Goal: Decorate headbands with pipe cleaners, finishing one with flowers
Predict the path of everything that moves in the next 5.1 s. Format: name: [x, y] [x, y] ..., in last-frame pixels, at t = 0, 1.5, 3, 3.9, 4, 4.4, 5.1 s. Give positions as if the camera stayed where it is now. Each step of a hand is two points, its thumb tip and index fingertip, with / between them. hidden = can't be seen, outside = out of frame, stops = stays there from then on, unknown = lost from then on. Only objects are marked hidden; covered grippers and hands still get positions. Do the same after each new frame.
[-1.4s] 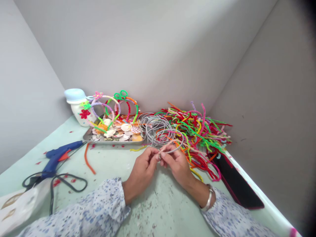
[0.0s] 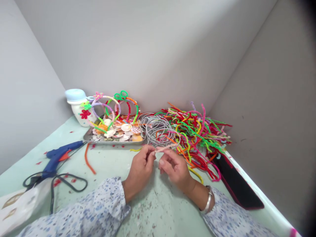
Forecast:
pale pink pipe cleaner: [170, 147] [183, 175] [176, 185] [174, 188] [174, 188] [174, 186] [173, 185]
left hand: [154, 153]/[157, 154] [156, 154]/[160, 159] [156, 152]/[156, 161] [157, 154]/[157, 160] [157, 154]/[157, 161] [158, 155]/[158, 159] [156, 152]/[157, 161]
right hand: [161, 162]/[157, 151] [166, 150]/[164, 155] [165, 150]/[163, 156] [165, 150]/[163, 157] [165, 150]/[163, 157] [166, 149]/[164, 156] [163, 152]/[161, 153]

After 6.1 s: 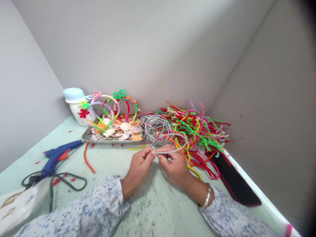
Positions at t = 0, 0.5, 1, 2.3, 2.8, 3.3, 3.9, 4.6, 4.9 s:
thin silver metal headband: [185, 138] [190, 146] [188, 145] [188, 147] [188, 147] [186, 139] [184, 137] [183, 137] [182, 136]
pale pink pipe cleaner: [165, 175] [157, 155] [156, 154] [155, 152] [153, 150] [154, 151] [157, 148] stops
left hand: [155, 151]/[152, 161] [155, 152]/[151, 162] [157, 151]/[152, 162] [156, 150]/[154, 162] [155, 148]/[154, 160] [154, 149]/[154, 157] [154, 147]/[155, 154] [153, 146]/[155, 149] [154, 147]/[155, 150]
right hand: [159, 155]/[155, 154] [160, 156]/[156, 154] [159, 157]/[157, 156] [161, 155]/[159, 153] [164, 158]/[160, 155] [166, 154]/[164, 160] [166, 150]/[164, 157] [166, 149]/[162, 154] [166, 148]/[163, 154]

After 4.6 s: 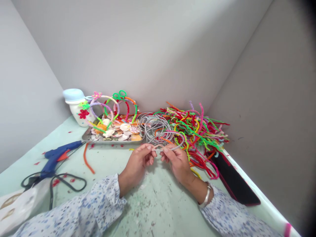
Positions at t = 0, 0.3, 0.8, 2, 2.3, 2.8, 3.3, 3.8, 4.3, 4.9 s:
thin silver metal headband: [182, 137] [181, 136] [181, 136] [185, 137] [182, 134] [176, 130] [176, 131] [182, 139] [171, 146] [172, 153]
pale pink pipe cleaner: [159, 147] [159, 147] [159, 147] [166, 143] [167, 140] [163, 134] [163, 135] [165, 140] [169, 152] [162, 154]
left hand: [153, 146]/[155, 149] [154, 147]/[154, 150] [154, 148]/[156, 147] [158, 151]/[159, 152] [156, 149]/[156, 150] [152, 146]/[151, 146] [152, 145]/[152, 145] [152, 155]/[151, 155] [141, 164]/[143, 165] [148, 166]/[149, 167]
right hand: [165, 149]/[162, 154] [165, 148]/[163, 154] [167, 146]/[164, 152] [163, 151]/[157, 147] [165, 150]/[160, 146] [166, 147]/[166, 137] [168, 144]/[164, 139] [168, 151]/[163, 143] [202, 130]/[192, 134] [159, 164]/[154, 162]

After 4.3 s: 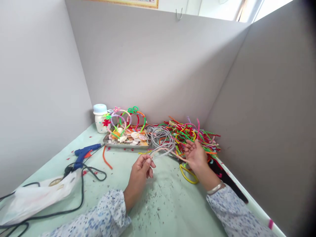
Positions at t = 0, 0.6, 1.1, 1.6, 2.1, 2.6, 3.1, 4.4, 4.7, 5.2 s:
thin silver metal headband: [173, 147] [174, 153] [174, 150] [174, 152] [177, 155] [175, 154] stops
pale pink pipe cleaner: [172, 153] [166, 154] [167, 154] [168, 152] [170, 159] [155, 200] [167, 184] [176, 192] [183, 181] [180, 187]
left hand: [152, 158]/[152, 160] [156, 161]/[156, 164] [161, 167]/[159, 167] [163, 169]/[160, 168] [164, 172]/[162, 171] [163, 171]/[162, 171] [162, 165]/[161, 167] [160, 166]/[160, 168] stops
right hand: [197, 138]/[189, 141] [164, 161]/[160, 160] [165, 161]/[161, 163] [166, 162]/[162, 156] [165, 162]/[163, 166] [156, 172]/[157, 161] [165, 162]/[164, 164] [165, 162]/[163, 167] stops

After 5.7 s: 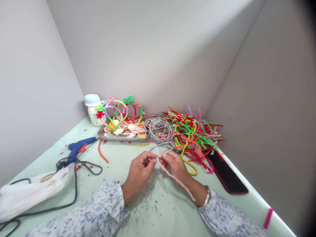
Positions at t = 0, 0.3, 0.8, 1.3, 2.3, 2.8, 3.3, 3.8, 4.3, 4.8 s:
left hand: [157, 159]/[158, 159] [154, 155]/[156, 162] [158, 157]/[156, 168] stops

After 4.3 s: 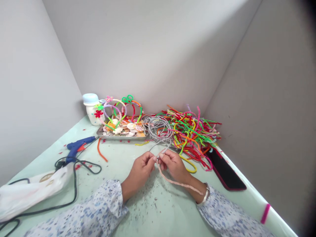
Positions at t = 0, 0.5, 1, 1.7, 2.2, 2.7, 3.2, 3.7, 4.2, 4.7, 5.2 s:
thin silver metal headband: [170, 141] [170, 141] [173, 144] [174, 144] [173, 146] [173, 146] [175, 147] [176, 147] [177, 149] stops
pale pink pipe cleaner: [178, 184] [179, 181] [178, 184] [178, 184] [178, 183] [178, 183] [178, 184] [178, 184] [177, 185] [177, 187] [162, 176]
right hand: [160, 154]/[159, 161] [161, 153]/[160, 159] [157, 159]/[158, 159] stops

